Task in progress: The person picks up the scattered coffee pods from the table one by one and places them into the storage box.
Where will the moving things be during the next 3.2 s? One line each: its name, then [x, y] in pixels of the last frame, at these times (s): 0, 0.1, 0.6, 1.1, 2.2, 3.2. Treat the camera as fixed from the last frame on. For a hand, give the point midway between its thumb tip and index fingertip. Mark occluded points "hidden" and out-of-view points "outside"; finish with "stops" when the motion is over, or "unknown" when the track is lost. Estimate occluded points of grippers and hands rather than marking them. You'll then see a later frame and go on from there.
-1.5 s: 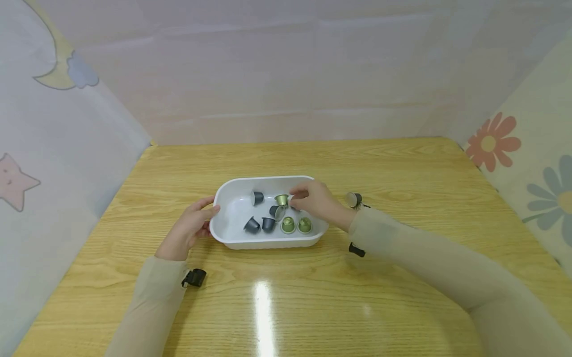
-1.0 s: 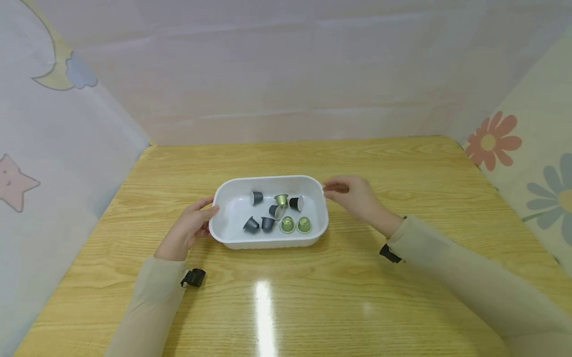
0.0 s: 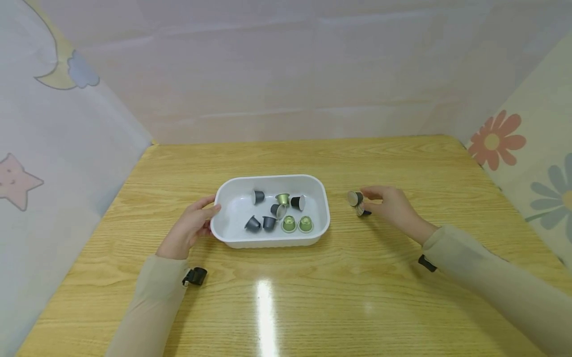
purple coffee pod: [364, 210] [364, 210] [364, 208] [364, 208] [366, 209] [337, 192]
right hand: [369, 199] [369, 200] [370, 205] [371, 207] [374, 210] [343, 193]

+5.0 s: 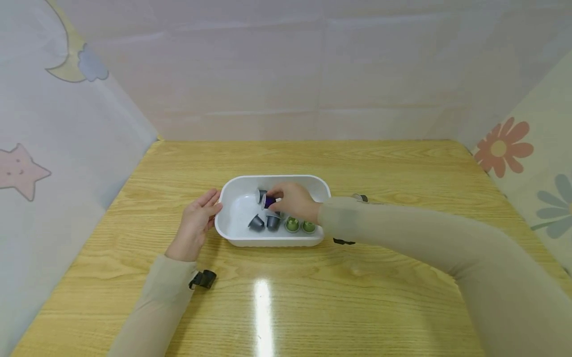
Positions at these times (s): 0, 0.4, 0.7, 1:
right hand: [272, 204] [268, 202] [281, 198] [308, 193]

